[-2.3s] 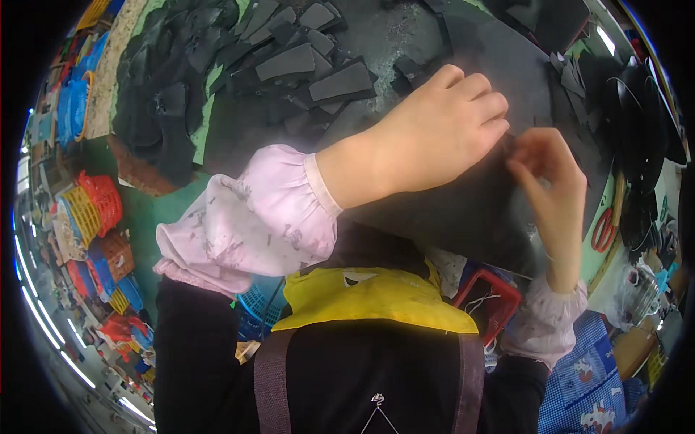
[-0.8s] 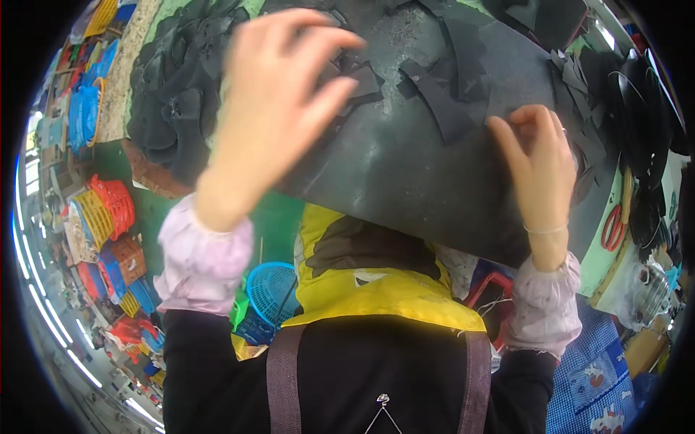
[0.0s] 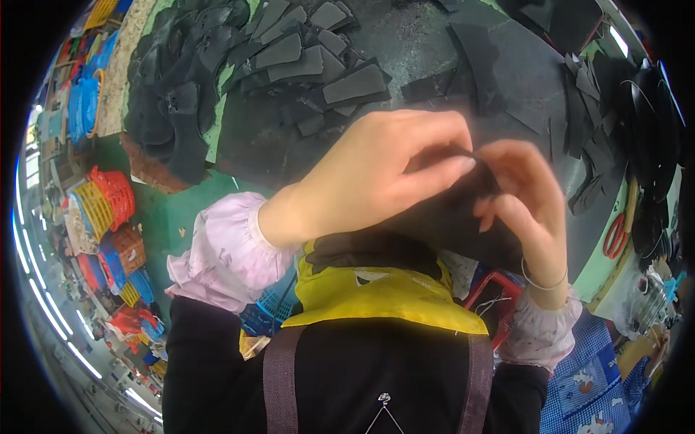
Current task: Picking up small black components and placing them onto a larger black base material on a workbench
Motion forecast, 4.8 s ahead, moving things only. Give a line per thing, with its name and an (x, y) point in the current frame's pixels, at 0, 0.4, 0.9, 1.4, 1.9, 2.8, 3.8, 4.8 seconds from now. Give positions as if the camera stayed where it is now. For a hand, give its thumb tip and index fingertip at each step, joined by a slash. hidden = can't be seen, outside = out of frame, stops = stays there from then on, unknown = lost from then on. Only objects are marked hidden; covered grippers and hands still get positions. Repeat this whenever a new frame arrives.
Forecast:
curved black base piece: (462, 190) (436, 200) (445, 180) hidden hidden hidden hidden hidden
curved black base piece: (476, 63) (476, 63) (476, 63) (476, 63) (516, 156) (466, 171) hidden hidden
curved black base piece: hidden hidden hidden hidden hidden (444, 117) (444, 117) (453, 152)
left hand: (457, 177)/(456, 160) (402, 205)/(407, 195) (401, 196)/(423, 183) (437, 95)/(419, 52) (444, 161)/(469, 153) (411, 194)/(439, 186) (393, 126)/(391, 101) (418, 186)/(436, 170)
right hand: (482, 204)/(488, 172) (471, 196)/(473, 200) (472, 187)/(486, 183) (527, 130)/(538, 113) (554, 147)/(554, 139) (501, 165)/(502, 159) (510, 175)/(517, 143) (485, 158)/(488, 159)

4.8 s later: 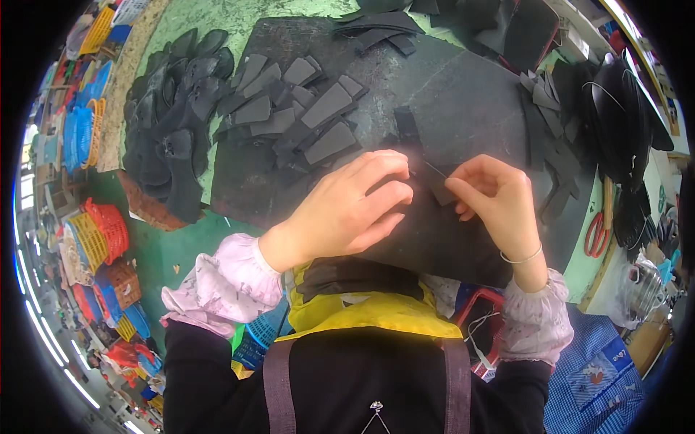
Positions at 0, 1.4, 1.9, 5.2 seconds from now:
curved black base piece: (418, 181) (321, 93) (321, 93) hidden
small dark gray patch: (437, 182) (330, 82) stops
left hand: (390, 215)/(403, 199) (393, 196)/(425, 178) (389, 195)/(417, 176) (374, 232)/(390, 211)
right hand: (449, 182)/(453, 183) (550, 169)/(559, 161) (556, 163)/(564, 161) (406, 199)/(414, 174)

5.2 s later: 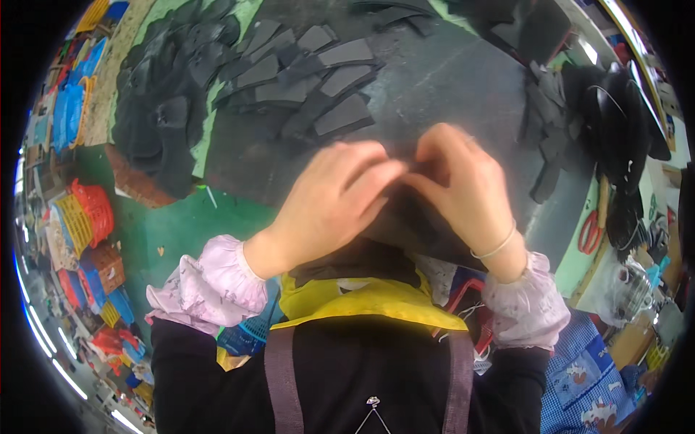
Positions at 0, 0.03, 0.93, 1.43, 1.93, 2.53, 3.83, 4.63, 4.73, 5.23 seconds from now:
curved black base piece: hidden hidden (418, 176) (407, 182) (428, 188) (430, 184) hidden hidden hidden hidden
small dark gray patch: hidden hidden (553, 125) (521, 146) (445, 193) (443, 187) hidden hidden hidden hidden
stack of black base pieces: (396, 13) (396, 13) (396, 13) (396, 13) (396, 13) (396, 13) (396, 13) (451, 112) (452, 115) (450, 121)
left hand: (379, 213)/(399, 191) (379, 202)/(395, 180) (391, 183)/(414, 146) (388, 177)/(423, 170) (396, 212)/(408, 197) (390, 213)/(412, 192) (316, 95)/(335, 62) (396, 107)/(454, 81) (416, 97)/(457, 64) (437, 88)/(453, 68)
right hand: (414, 179)/(426, 154) (415, 180)/(425, 156) (551, 121)/(559, 127) (523, 155)/(523, 140) (454, 187)/(458, 190) (453, 183)/(453, 185) (550, 99)/(554, 84) (542, 145)/(553, 134) (539, 147)/(551, 137) (455, 162)/(456, 118)

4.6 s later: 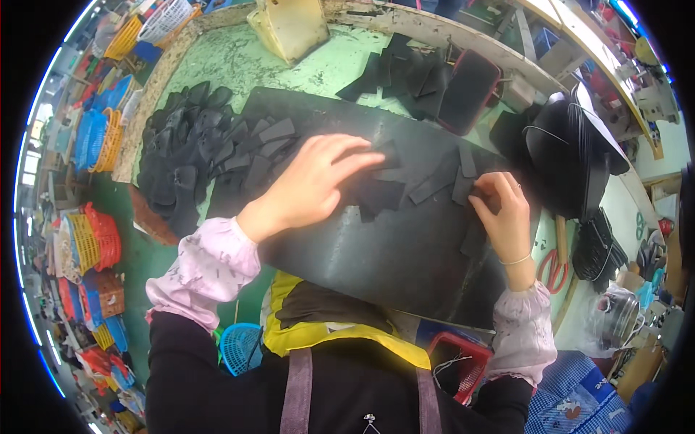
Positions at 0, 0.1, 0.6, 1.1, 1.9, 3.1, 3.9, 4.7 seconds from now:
stack of black base pieces: (375, 184) (375, 187) (371, 192) (357, 186) (371, 185) stops
curved black base piece: hidden hidden (385, 160) (345, 132) (388, 254) (404, 229) (374, 279) (375, 257)
small dark gray patch: hidden hidden hidden hidden hidden (428, 226) (429, 247) (378, 253)
left hand: (334, 185)/(378, 159) (349, 176)/(378, 144) (370, 166)/(380, 147) (333, 116)/(338, 125) (369, 263)/(390, 249) (399, 227)/(395, 236) (338, 302)/(351, 300) (336, 297)/(357, 281)
right hand: (475, 198)/(482, 186) (472, 201)/(480, 189) (384, 225)/(378, 189) (382, 225)/(379, 182) (484, 198)/(493, 196) (450, 220)/(457, 197) (438, 251)/(427, 239) (405, 249)/(407, 247)

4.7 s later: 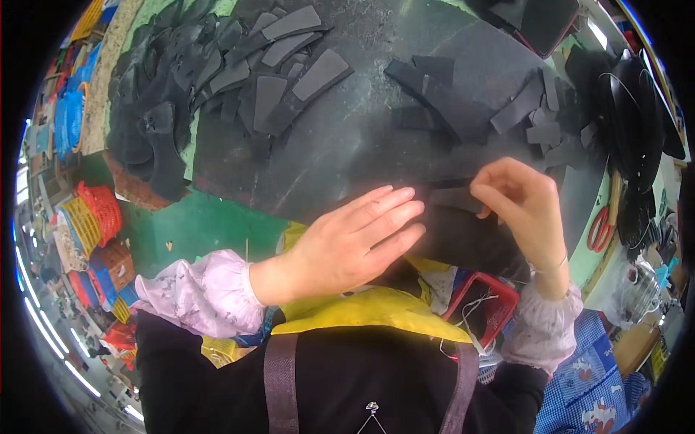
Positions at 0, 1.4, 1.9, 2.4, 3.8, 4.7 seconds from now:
small dark gray patch: (454, 199) (322, 59) (322, 59) (322, 59) hidden hidden
curved black base piece: hidden hidden (461, 93) (430, 174) hidden (321, 90)
small dark gray patch: hidden hidden hidden (522, 151) hidden (327, 76)
curved black base piece: hidden hidden hidden hidden (447, 101) (492, 129)
left hand: (384, 249)/(415, 231) (417, 122)/(442, 95) (425, 99)/(430, 87) (395, 201)/(417, 184) (355, 90)/(377, 48) (439, 170)/(476, 143)
right hand: (478, 191)/(478, 188) (540, 151)/(548, 149) (544, 184)/(545, 181) (523, 164)/(523, 160) (544, 157)/(570, 129) (530, 177)/(528, 163)

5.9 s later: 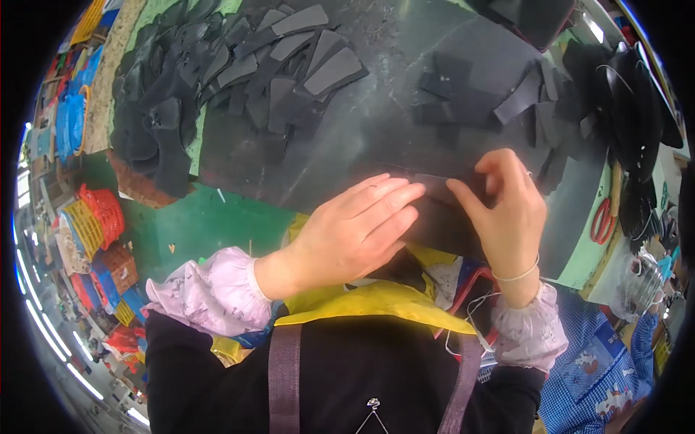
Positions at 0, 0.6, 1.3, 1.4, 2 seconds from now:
curved black base piece: (429, 184) (317, 87) stops
small dark gray patch: (437, 188) (332, 76) stops
curved black base piece: (456, 112) (456, 112) (460, 150) (470, 153) (490, 150)
left hand: (388, 242)/(413, 213) (436, 129)/(445, 86) (435, 174)/(438, 152) (457, 178)/(457, 152) (483, 156)/(464, 173)
right hand: (458, 192)/(474, 171) (542, 121)/(550, 108) (547, 152)/(554, 141) (538, 156)/(547, 142) (517, 171)/(530, 150)

